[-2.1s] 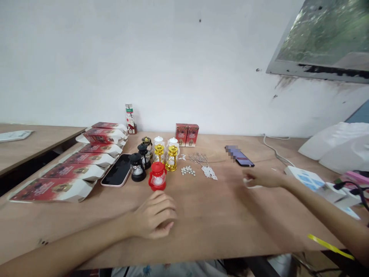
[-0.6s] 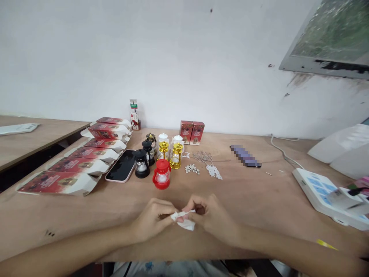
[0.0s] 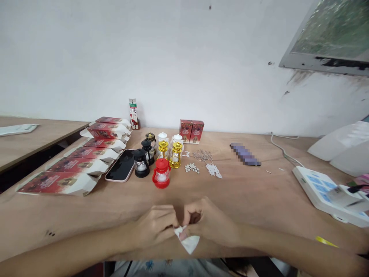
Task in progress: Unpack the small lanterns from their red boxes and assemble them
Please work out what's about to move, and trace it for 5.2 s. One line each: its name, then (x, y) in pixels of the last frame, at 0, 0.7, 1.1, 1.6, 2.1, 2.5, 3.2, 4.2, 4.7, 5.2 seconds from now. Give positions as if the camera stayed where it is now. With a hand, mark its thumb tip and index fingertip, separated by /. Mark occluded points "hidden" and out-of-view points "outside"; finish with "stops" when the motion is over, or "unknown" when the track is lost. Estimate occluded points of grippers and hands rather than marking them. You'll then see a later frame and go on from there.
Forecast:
white crumpled tissue: (188, 241) (255, 204) (281, 198) stops
small red lantern: (161, 174) (161, 174) (161, 174) (161, 174) (160, 173) (167, 187) (164, 195) (161, 187) (160, 182) (162, 186)
small white battery cover: hidden hidden hidden hidden hidden hidden (168, 197) (170, 188) (168, 182) (169, 183)
left hand: (181, 228)/(177, 234) (183, 237)/(173, 241) (171, 215)/(169, 220) (157, 184)/(154, 191) (159, 189)/(172, 189) (165, 189)/(177, 186) (168, 202)/(168, 182) (159, 189)/(165, 179) (158, 186)/(163, 177) (158, 188)/(165, 180)
right hand: (175, 242)/(187, 232) (249, 199)/(253, 203) (247, 167)/(252, 170) (173, 172)/(177, 179) (158, 192)/(160, 170) (170, 202)/(165, 184) (258, 191)/(251, 192) (173, 186)/(173, 191) (187, 182)/(188, 186) (172, 185)/(173, 192)

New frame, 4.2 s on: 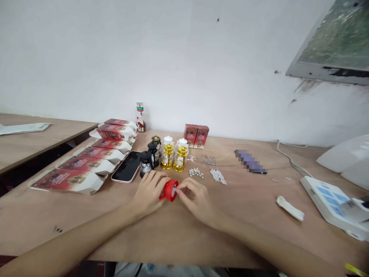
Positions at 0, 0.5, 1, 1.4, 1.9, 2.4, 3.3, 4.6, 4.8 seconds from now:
small white battery cover: (174, 192) (172, 185) (173, 186) (174, 188) (173, 186) (174, 186) (177, 188) (181, 183) (186, 179)
left hand: (164, 191)/(170, 182) (162, 188)/(168, 179) (162, 191)/(169, 182) (165, 191)/(169, 182) (174, 194)/(170, 178) (174, 195)/(170, 180) (173, 194)/(173, 181) (169, 190)/(170, 180) (169, 189)/(170, 178)
right hand: (178, 189)/(178, 195) (192, 186)/(192, 190) (176, 188)/(177, 195) (200, 162)/(204, 170) (195, 158)/(194, 160) (198, 163)/(194, 163) (178, 189)/(179, 185) (183, 185)/(184, 186) (188, 180)/(188, 182)

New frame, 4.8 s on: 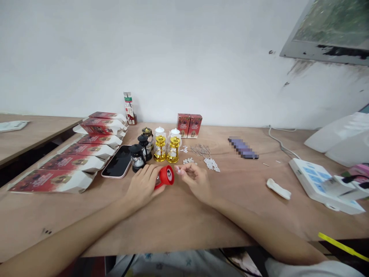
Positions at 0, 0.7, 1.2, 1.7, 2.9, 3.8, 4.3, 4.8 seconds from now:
small red lantern: (163, 176) (184, 174) (210, 119) (122, 160) (115, 194) (144, 158) (161, 173) (156, 174)
left hand: (162, 181)/(162, 171) (186, 183)/(185, 169) (245, 186)/(236, 172) (276, 195)/(265, 185) (269, 184)/(269, 187) unknown
right hand: (180, 171)/(181, 173) (198, 161)/(191, 149) (200, 123)/(210, 94) (110, 172)/(107, 141) (104, 204)/(99, 185) (134, 169)/(139, 140) (155, 188)/(166, 170) (172, 179)/(169, 175)

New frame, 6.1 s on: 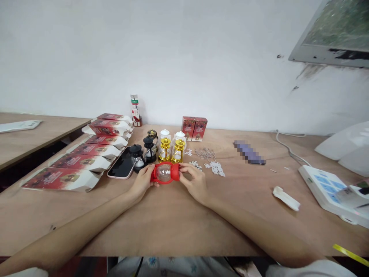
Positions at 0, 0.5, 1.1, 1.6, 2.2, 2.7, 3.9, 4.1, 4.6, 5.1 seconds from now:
small red lantern: (165, 173) (164, 172) (164, 172) (164, 173) (164, 172) (164, 171) (165, 170) (165, 170) (173, 167) (169, 165)
left hand: (157, 164)/(160, 169) (156, 163)/(158, 169) (157, 163)/(159, 167) (156, 163)/(159, 168) (157, 163)/(159, 168) (154, 164)/(159, 168) (154, 164)/(158, 168) (155, 164)/(159, 166) (169, 173)/(163, 164) (163, 168)/(156, 163)
right hand: (180, 172)/(179, 175) (180, 173)/(178, 175) (180, 173)/(179, 176) (181, 172)/(179, 175) (180, 171)/(179, 173) (181, 170)/(179, 172) (181, 170)/(178, 169) (181, 169)/(179, 166) (185, 163)/(184, 165) (179, 169)/(180, 166)

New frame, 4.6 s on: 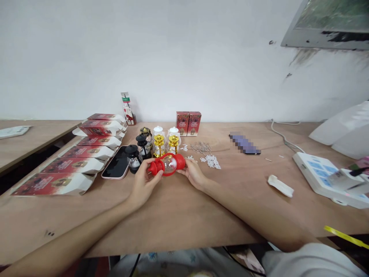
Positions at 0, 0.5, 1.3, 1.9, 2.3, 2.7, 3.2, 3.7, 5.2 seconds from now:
small red lantern: (167, 165) (162, 163) (160, 167) (156, 165) (155, 163) (151, 164) (149, 159) stops
red lantern box: (194, 124) (194, 124) (194, 124) (194, 124) (194, 124) (194, 124) (194, 124) (194, 124) (205, 114)
left hand: (163, 171)/(158, 162) (156, 166)/(150, 162) (157, 174)/(158, 161) (154, 171)/(156, 160) (153, 166)/(154, 153) (154, 168)/(154, 151) (159, 183)/(156, 185) (157, 178)/(156, 180) (168, 186)/(172, 184)
right hand: (180, 159)/(179, 161) (175, 166)/(175, 163) (187, 155)/(184, 155) (189, 155)/(185, 155) (172, 174)/(168, 174) (172, 175)/(170, 165) (180, 169)/(178, 164) (181, 162)/(183, 157) (201, 110)/(211, 100)

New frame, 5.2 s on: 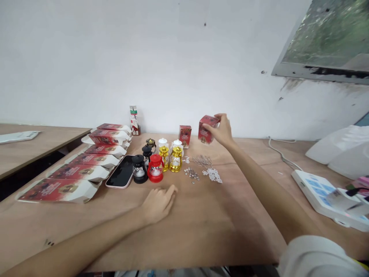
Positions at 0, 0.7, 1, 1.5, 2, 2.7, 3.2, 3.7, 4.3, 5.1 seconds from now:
red lantern box: (208, 129) (172, 191) (173, 195) (174, 195) (177, 197) stops
small red lantern: hidden hidden hidden hidden hidden (179, 188) (179, 188) (179, 188) (178, 188) (217, 163)
left hand: (171, 198)/(175, 195) (179, 200)/(172, 176) (179, 205)/(174, 178) (180, 204)/(173, 178) (181, 209)/(174, 183) (182, 208)/(176, 185) (180, 209)/(176, 180) (181, 212)/(178, 181) (180, 210)/(176, 174) (179, 212)/(176, 183)
right hand: (204, 125)/(213, 117) (171, 188)/(164, 169) (170, 189)/(163, 175) (172, 181)/(165, 170) (182, 171)/(160, 170) (176, 174)/(186, 180) (181, 174)/(177, 178) (175, 179)/(185, 182) (179, 185)/(178, 187) (240, 134)/(230, 137)

